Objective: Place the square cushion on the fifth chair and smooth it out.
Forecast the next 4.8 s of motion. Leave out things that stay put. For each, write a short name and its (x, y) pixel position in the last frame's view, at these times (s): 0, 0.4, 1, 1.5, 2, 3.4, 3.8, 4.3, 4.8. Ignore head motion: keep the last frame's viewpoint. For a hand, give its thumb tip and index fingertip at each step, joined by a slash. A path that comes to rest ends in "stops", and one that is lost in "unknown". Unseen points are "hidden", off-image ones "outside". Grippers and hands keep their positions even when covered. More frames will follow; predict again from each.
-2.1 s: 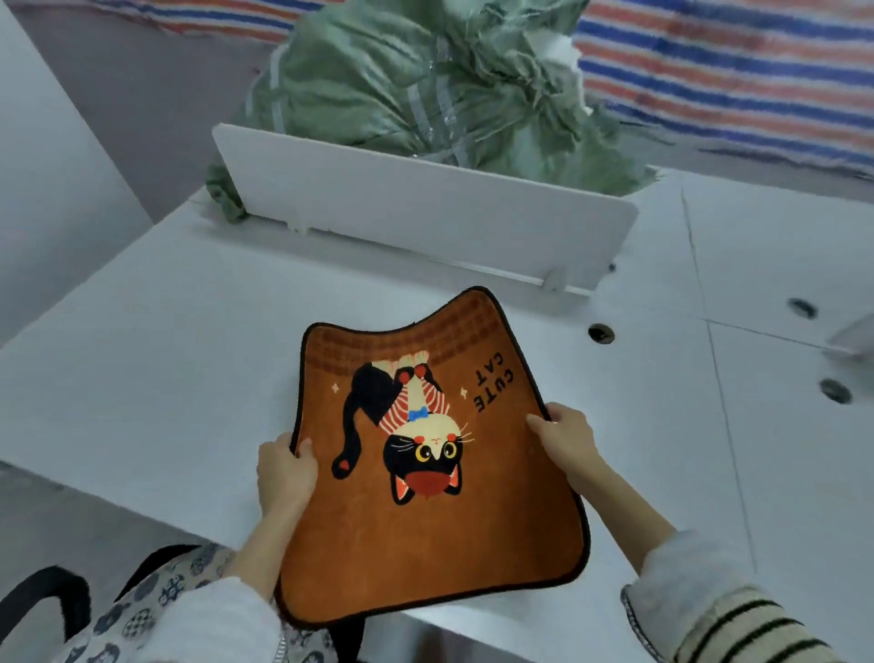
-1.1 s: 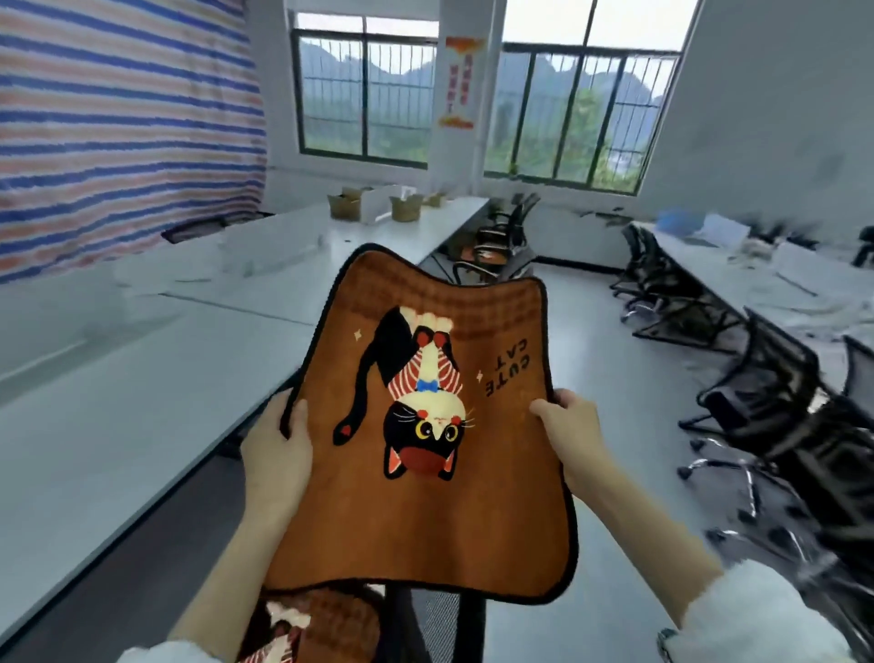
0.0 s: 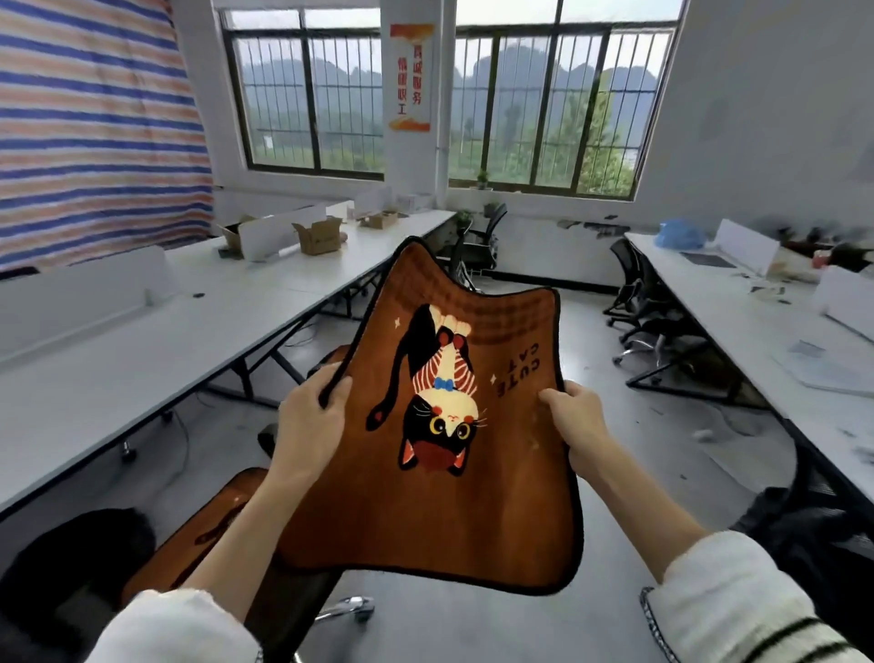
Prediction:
orange square cat cushion: (444, 424) (499, 303) (528, 242) (521, 233) (516, 217) (465, 224) (463, 245) stops
left hand: (350, 373)/(350, 363) (449, 274)/(451, 277) (498, 225)/(499, 224) (502, 221)/(498, 221) (502, 207)/(499, 209) (454, 219)/(454, 221) (449, 242)/(450, 244) (453, 249)/(449, 247) (456, 248)/(454, 245)
right hand: (539, 391)/(528, 386) (556, 296)/(548, 295) (563, 237)/(559, 233) (540, 225)/(538, 221) (529, 212)/(526, 209) (476, 223)/(475, 226) (477, 244)/(478, 247) (476, 251)/(481, 251) (472, 249)/(476, 249)

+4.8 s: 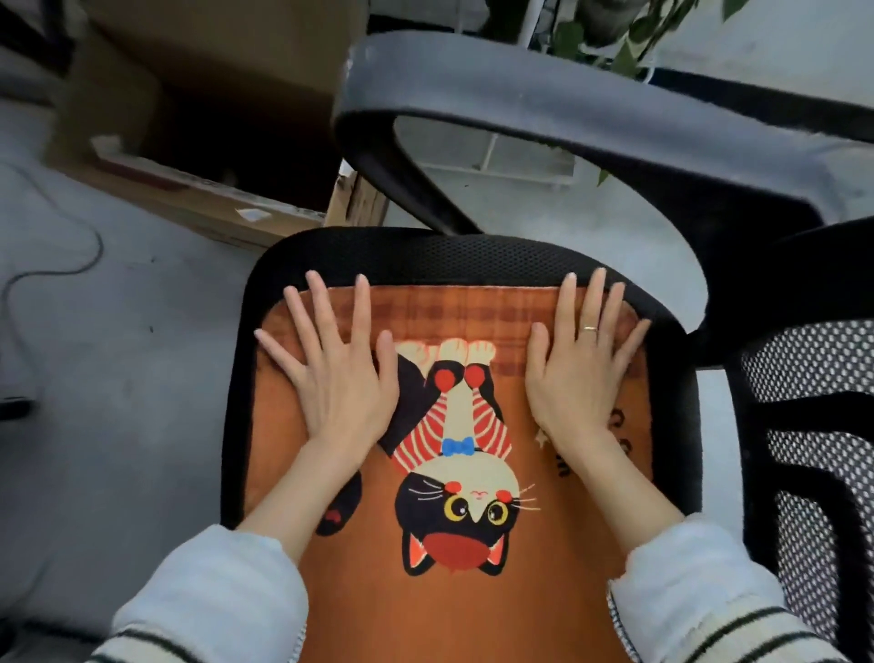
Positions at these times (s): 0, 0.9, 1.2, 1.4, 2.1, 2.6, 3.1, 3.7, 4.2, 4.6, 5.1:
orange square cat cushion: (451, 472) (448, 472) (451, 467) (450, 470) (448, 450) (444, 450) (446, 454) (451, 486) (416, 558) (429, 485) (442, 489)
left hand: (382, 333)/(356, 273) (409, 432)/(406, 378) (359, 408)/(356, 354) (351, 437)/(343, 383) (435, 518)/(434, 462) (434, 592)/(437, 536) (363, 597)/(371, 538) (262, 549)/(226, 512) outside (284, 465)/(240, 410) (283, 519)/(212, 484)
right hand: (540, 322)/(572, 273) (487, 431)/(496, 377) (558, 414)/(577, 363) (566, 433)/(580, 383) (468, 513)/(474, 457) (468, 570)/(474, 515) (557, 577)/(565, 523) (611, 487)/(673, 449) (495, 427)/(451, 347) (573, 530)/(621, 477) (612, 461)/(662, 423)

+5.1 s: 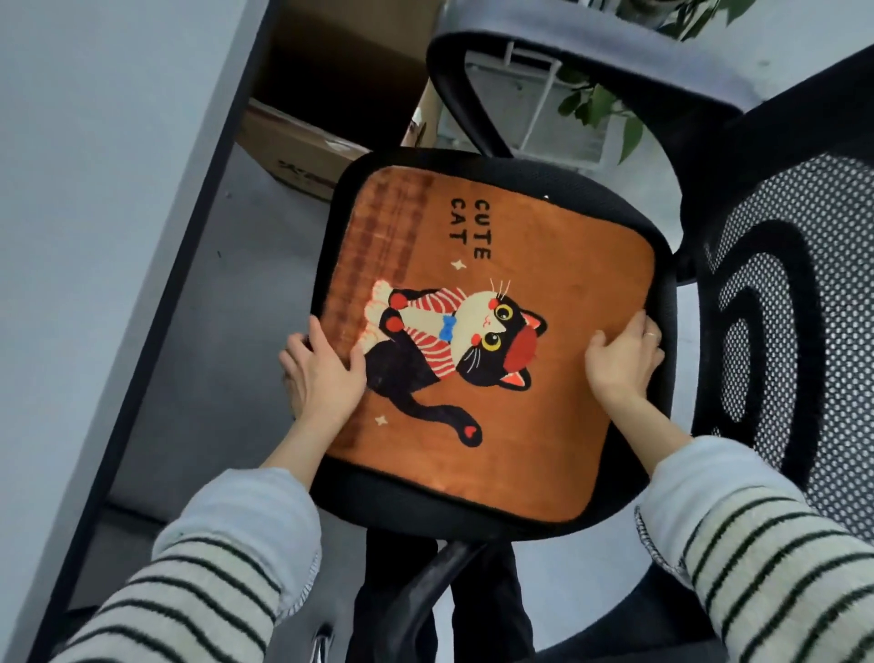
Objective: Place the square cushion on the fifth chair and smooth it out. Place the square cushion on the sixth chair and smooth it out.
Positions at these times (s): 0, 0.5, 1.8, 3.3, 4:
left hand: (356, 346)/(307, 316) (359, 375)/(314, 339) (346, 408)/(337, 354) outside outside
right hand: (605, 332)/(646, 310) (599, 334)/(635, 314) (565, 414)/(603, 375) outside outside

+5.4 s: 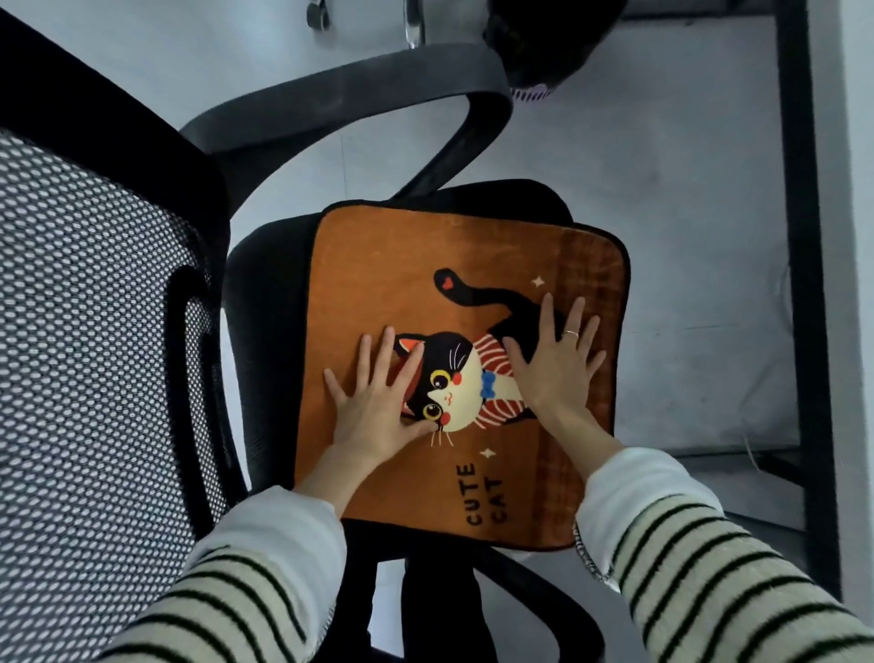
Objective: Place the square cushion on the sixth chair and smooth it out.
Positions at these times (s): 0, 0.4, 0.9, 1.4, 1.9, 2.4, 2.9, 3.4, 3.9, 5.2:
orange square cat cushion: (457, 376) (460, 374) (428, 368) (426, 366) (425, 363) (422, 370) (475, 366) (475, 366) (475, 366) hidden
left hand: (439, 425)/(418, 339) (436, 427)/(412, 340) (439, 447)/(407, 361) (436, 462)/(409, 373) (441, 464)/(412, 376) (409, 448)/(398, 390) (231, 452)/(331, 243) unknown
right hand: (509, 334)/(550, 295) (588, 330)/(630, 325) (574, 316)/(584, 277) (581, 316)/(589, 280) (579, 309)/(586, 271) (540, 449)/(538, 398) (494, 477)/(504, 443) unknown

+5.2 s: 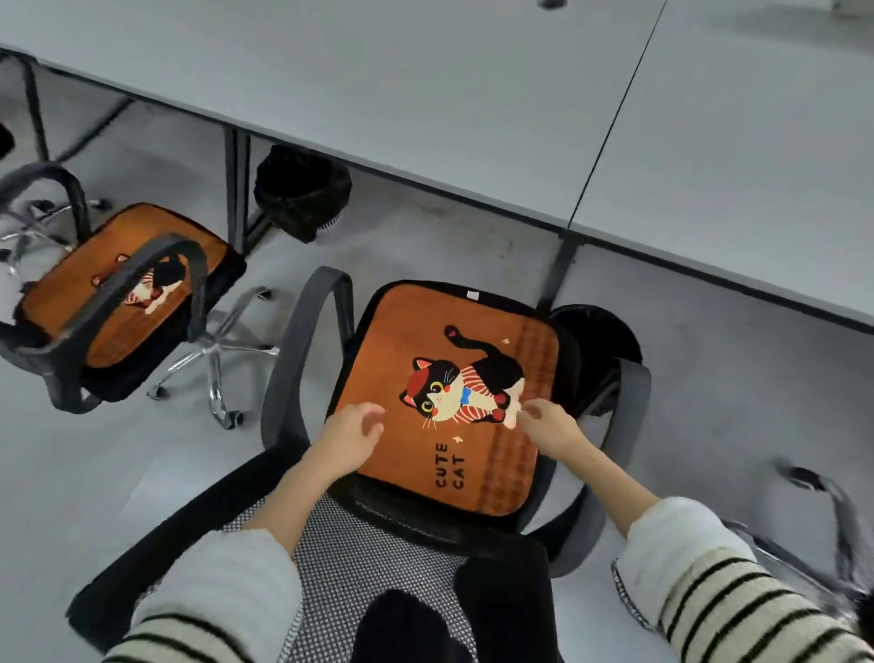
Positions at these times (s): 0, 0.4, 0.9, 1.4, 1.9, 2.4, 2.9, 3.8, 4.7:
orange square cat cushion: (451, 396) (446, 394) (442, 390) (443, 363) (451, 370) (456, 393) stops
left hand: (382, 425)/(386, 408) (378, 383)/(361, 356) (353, 373)/(346, 360) (398, 349)/(390, 348) (390, 346)/(388, 321) (367, 382)/(355, 357) (366, 378)/(356, 352) (356, 388)/(358, 357) (356, 406)/(354, 371)
right hand: (518, 409)/(524, 402) (519, 406)/(555, 391) (528, 373)/(537, 357) (484, 334)/(496, 312) (527, 392)/(554, 385) (551, 407)/(569, 386) (549, 428)/(566, 402) (491, 438)/(530, 419) (471, 448)/(506, 422)

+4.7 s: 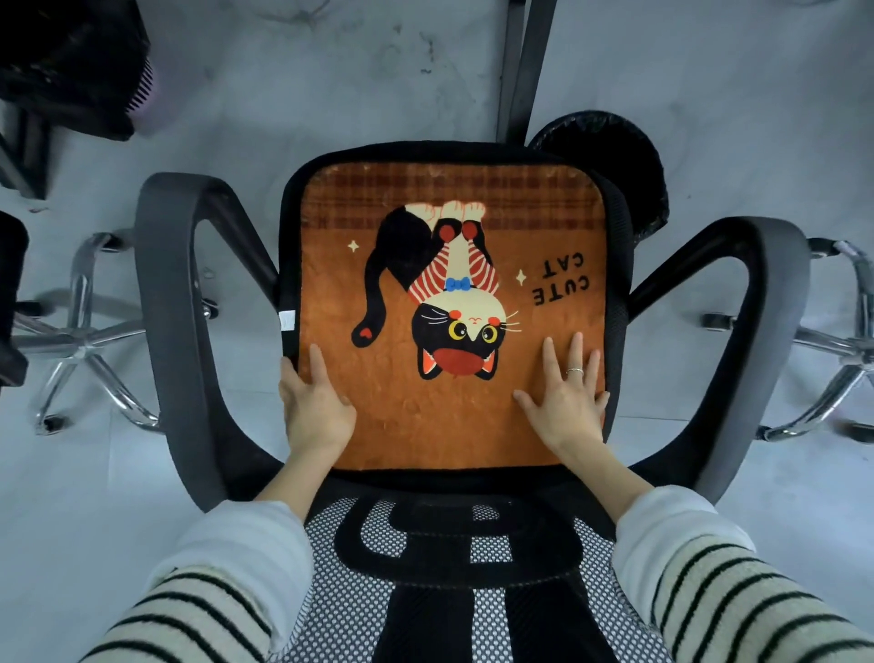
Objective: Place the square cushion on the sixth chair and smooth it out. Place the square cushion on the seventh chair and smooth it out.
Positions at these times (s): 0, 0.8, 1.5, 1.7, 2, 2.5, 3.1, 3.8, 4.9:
orange square cat cushion: (451, 314) (459, 267) (459, 267) (459, 267) (459, 267) (459, 267) hidden hidden hidden
left hand: (336, 393)/(307, 343) outside/(61, 548) unknown
right hand: (517, 388)/(551, 336) (311, 558)/(342, 467) unknown

